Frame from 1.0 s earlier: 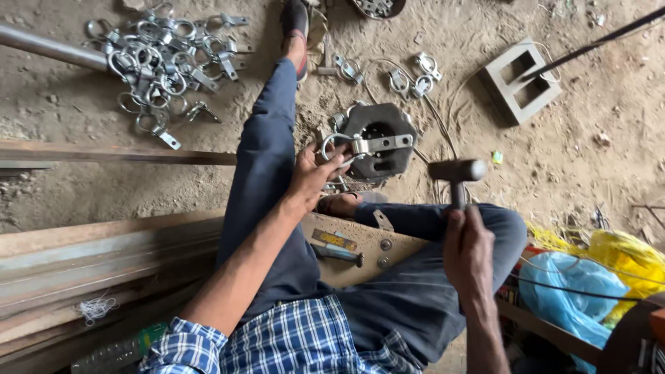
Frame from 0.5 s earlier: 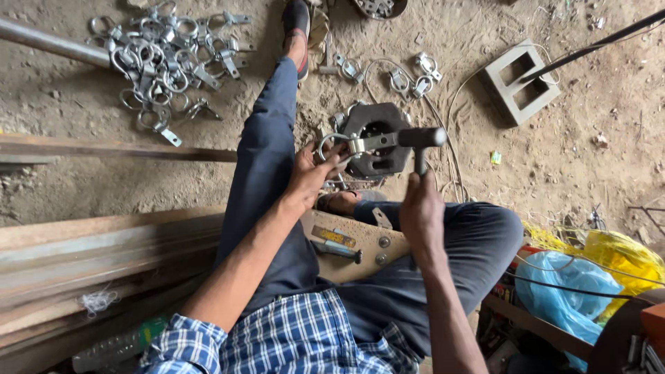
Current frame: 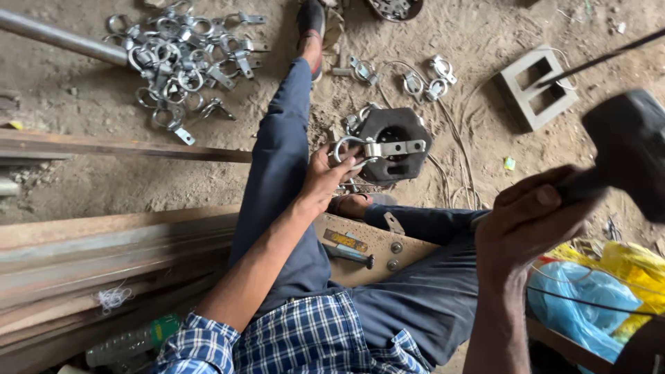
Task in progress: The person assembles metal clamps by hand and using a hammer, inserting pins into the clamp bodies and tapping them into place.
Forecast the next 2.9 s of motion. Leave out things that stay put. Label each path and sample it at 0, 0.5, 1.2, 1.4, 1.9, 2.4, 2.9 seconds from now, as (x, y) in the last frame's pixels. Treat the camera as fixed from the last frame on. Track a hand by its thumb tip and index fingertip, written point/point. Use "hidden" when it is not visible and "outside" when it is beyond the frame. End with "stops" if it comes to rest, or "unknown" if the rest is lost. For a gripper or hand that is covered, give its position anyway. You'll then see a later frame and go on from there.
black-headed hammer: (601, 175) (494, 180) (465, 185) (462, 185) (449, 182) (450, 183) (461, 188)
metal clamp with ring: (376, 151) (382, 147) (387, 168) (383, 165) (375, 153) stops
left hand: (353, 159)/(350, 149) (359, 158)/(357, 148) (364, 164)/(372, 168) (359, 162)/(365, 163) (348, 166)/(371, 153) (349, 177)/(377, 156) (372, 172)/(356, 153)
right hand: (538, 187)/(549, 174) (483, 191)/(474, 196) (465, 193)/(448, 194) (460, 193)/(445, 193) (447, 193)/(433, 193) (453, 191)/(435, 192) (463, 196)/(443, 196)

